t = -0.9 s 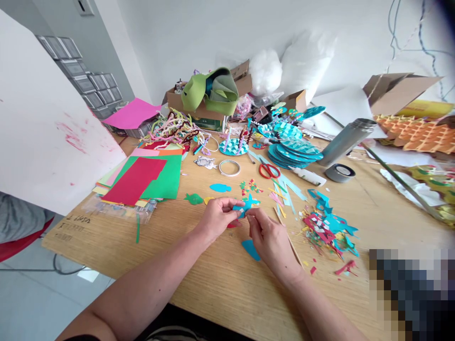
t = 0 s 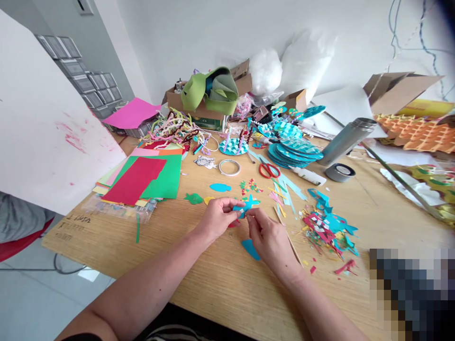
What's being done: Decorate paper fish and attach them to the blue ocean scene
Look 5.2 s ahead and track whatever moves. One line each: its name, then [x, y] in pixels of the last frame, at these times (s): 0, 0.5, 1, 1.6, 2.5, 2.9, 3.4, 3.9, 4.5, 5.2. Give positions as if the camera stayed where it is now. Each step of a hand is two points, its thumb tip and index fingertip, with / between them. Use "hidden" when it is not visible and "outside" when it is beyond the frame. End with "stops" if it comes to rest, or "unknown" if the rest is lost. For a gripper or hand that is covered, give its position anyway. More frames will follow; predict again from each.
blue paper fish: [246, 207] [246, 207] [246, 207] [246, 207] [245, 208] [244, 209] [243, 208] [242, 208] [237, 198] [232, 191]
left hand: [245, 213]/[246, 205] [247, 213]/[246, 206] [247, 213]/[246, 205] [246, 214]/[246, 206] [244, 216]/[246, 206] [246, 217]/[247, 207] [247, 213]/[245, 204] [241, 211]/[245, 202] [238, 205]/[237, 193] [241, 208]/[231, 184]
right hand: [251, 218]/[245, 220] [250, 218]/[245, 220] [250, 217]/[245, 221] [251, 216]/[245, 219] [250, 216]/[245, 220] [249, 217]/[243, 221] [255, 212]/[251, 214] [261, 207]/[258, 210] [258, 206]/[256, 209] [248, 214]/[246, 216]

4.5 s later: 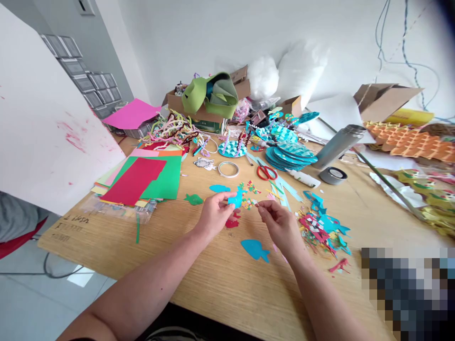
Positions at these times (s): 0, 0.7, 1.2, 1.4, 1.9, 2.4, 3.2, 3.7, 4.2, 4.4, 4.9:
blue paper fish: [237, 199] [232, 192] [238, 196] [240, 197] [241, 201] [243, 206] [246, 205] [247, 208] stops
left hand: [237, 205]/[237, 194] [241, 209]/[231, 185] [245, 214]/[237, 189] [248, 215]/[239, 190] [240, 200]/[240, 194] [240, 208]/[242, 193] [240, 209]/[241, 192] [239, 212]/[245, 196] stops
right hand: [257, 207]/[255, 209] [248, 214]/[245, 216] [247, 216]/[246, 220] [254, 213]/[255, 220] [325, 216]/[324, 226] [321, 211]/[318, 217] [249, 213]/[250, 218] [246, 213]/[247, 218] [248, 214]/[249, 220] stops

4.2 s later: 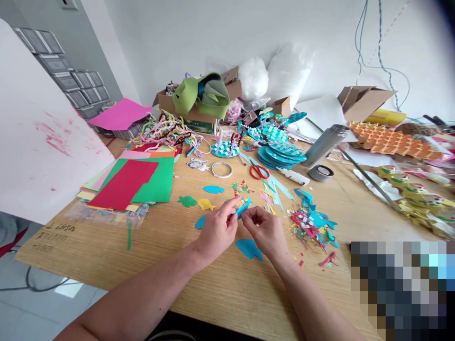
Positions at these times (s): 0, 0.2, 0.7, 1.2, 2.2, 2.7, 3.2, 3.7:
blue paper fish: [242, 208] [242, 210] [241, 211] [242, 214] [242, 214] [232, 205] [213, 249] [217, 254]
left hand: [234, 215]/[241, 198] [235, 214]/[241, 197] [235, 215]/[239, 196] [239, 215]/[239, 195] [239, 215]/[238, 196] [232, 204]/[228, 188] [209, 246]/[217, 245] [227, 234]/[225, 225]
right hand: [241, 215]/[243, 220] [242, 215]/[243, 221] [243, 217]/[244, 221] [242, 216]/[249, 219] [245, 216]/[248, 220] [262, 204]/[264, 188] [269, 204]/[265, 201] [236, 225]/[235, 232]

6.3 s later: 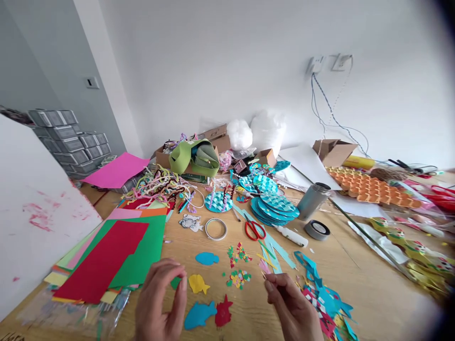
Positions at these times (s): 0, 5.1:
left hand: [179, 280]/[182, 270] [188, 283]/[193, 270]

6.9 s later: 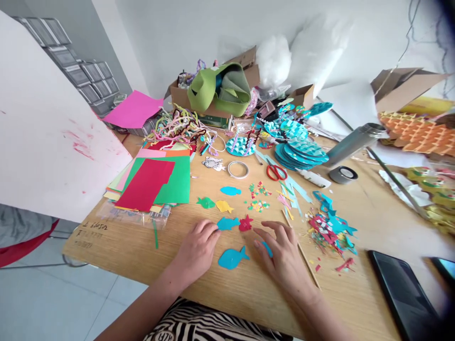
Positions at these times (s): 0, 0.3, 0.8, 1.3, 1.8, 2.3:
thin white tape roll: [237, 170] [237, 170] [237, 170] [237, 170] [236, 169] [285, 173]
left hand: [214, 240]/[225, 234] [209, 239]/[221, 233] [209, 237]/[220, 234] [213, 211]/[224, 206] [211, 196]/[218, 189] [213, 197]/[220, 191]
right hand: [257, 242]/[253, 233] [251, 233]/[247, 222] [254, 231]/[251, 219] [274, 200]/[272, 197] [236, 179]/[236, 178] [281, 183]/[280, 185]

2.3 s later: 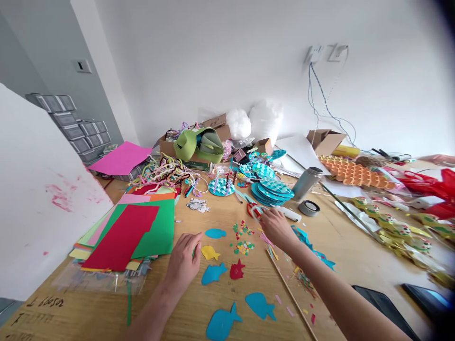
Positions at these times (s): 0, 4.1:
right hand: [260, 221]/[260, 223] [232, 183]/[232, 183]

